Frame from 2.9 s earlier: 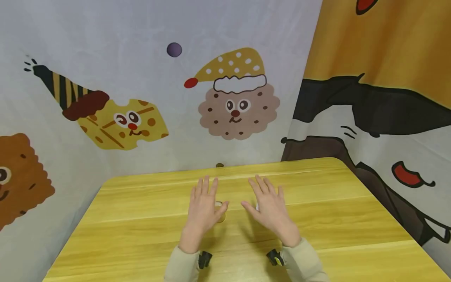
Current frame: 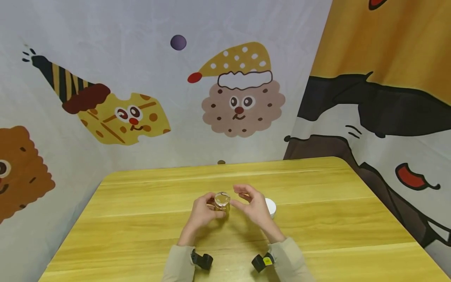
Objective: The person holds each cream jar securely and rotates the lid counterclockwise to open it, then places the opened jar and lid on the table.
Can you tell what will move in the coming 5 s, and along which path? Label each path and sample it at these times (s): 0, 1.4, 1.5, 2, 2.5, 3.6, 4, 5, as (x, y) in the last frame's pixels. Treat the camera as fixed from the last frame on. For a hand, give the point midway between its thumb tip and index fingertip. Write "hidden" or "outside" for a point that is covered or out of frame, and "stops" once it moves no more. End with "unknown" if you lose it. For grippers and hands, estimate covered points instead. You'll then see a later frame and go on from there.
gold cream jar: (222, 206) (237, 196) stops
gold lid with white lining: (222, 199) (239, 187) stops
left hand: (223, 207) (241, 197) (241, 197) (242, 198) (240, 200) stops
right hand: (233, 195) (239, 187) (239, 187) (240, 190) (239, 190) stops

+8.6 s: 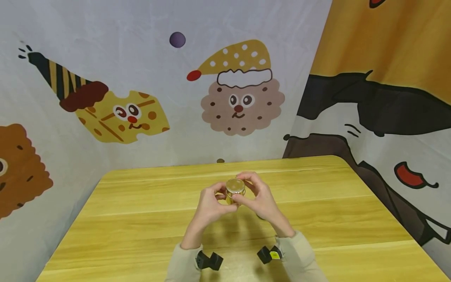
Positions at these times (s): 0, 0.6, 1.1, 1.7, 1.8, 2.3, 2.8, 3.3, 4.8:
gold cream jar: (234, 197) (234, 196) (235, 196) (235, 196) (235, 196) (233, 197) (233, 194) (228, 193) (224, 194)
gold lid with white lining: (235, 186) (236, 186) (236, 186) (236, 185) (236, 185) (236, 186) (246, 178) (252, 180) (279, 191)
left hand: (238, 198) (238, 197) (239, 198) (238, 198) (238, 197) (238, 198) (236, 196) (230, 197) (227, 198)
right hand: (236, 188) (237, 186) (237, 184) (237, 185) (237, 184) (236, 186) (246, 180) (255, 181) (278, 192)

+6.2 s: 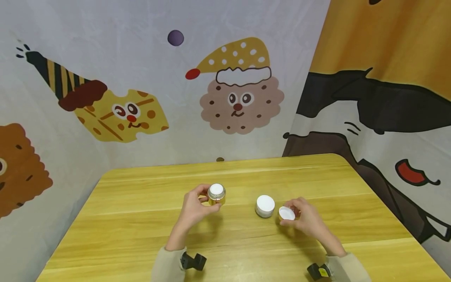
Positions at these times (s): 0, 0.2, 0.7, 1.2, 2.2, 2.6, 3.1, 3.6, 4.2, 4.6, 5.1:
gold cream jar: (216, 195) (215, 195) (215, 195) (215, 195) (212, 197) (210, 200) (208, 203) (209, 206) stops
gold lid with white lining: (286, 215) (287, 218) (289, 221) (291, 224) stops
left hand: (219, 198) (218, 198) (218, 199) (218, 199) (214, 201) (212, 204) (211, 207) (211, 209) (210, 211) (211, 212) (215, 205)
right hand: (284, 217) (286, 220) (287, 224) (289, 228) stops

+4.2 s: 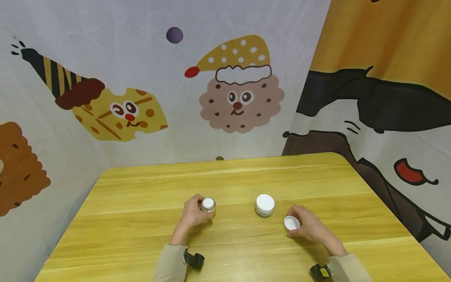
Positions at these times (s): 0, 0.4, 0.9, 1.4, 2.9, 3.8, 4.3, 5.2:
white cream jar with lid: (264, 205) (264, 205) (264, 205) (264, 205) (265, 205) (259, 201) (253, 191) (243, 174)
left hand: (210, 211) (210, 211) (215, 205) (235, 198) (266, 207) (261, 205) (254, 195) (244, 178)

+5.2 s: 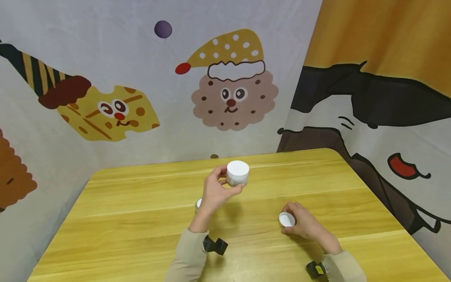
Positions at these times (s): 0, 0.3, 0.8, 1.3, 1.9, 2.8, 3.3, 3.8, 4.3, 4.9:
right hand: (283, 225) (283, 221) (280, 197) (267, 182) (247, 176) (239, 177) (238, 177) (238, 178) (239, 176) (239, 173)

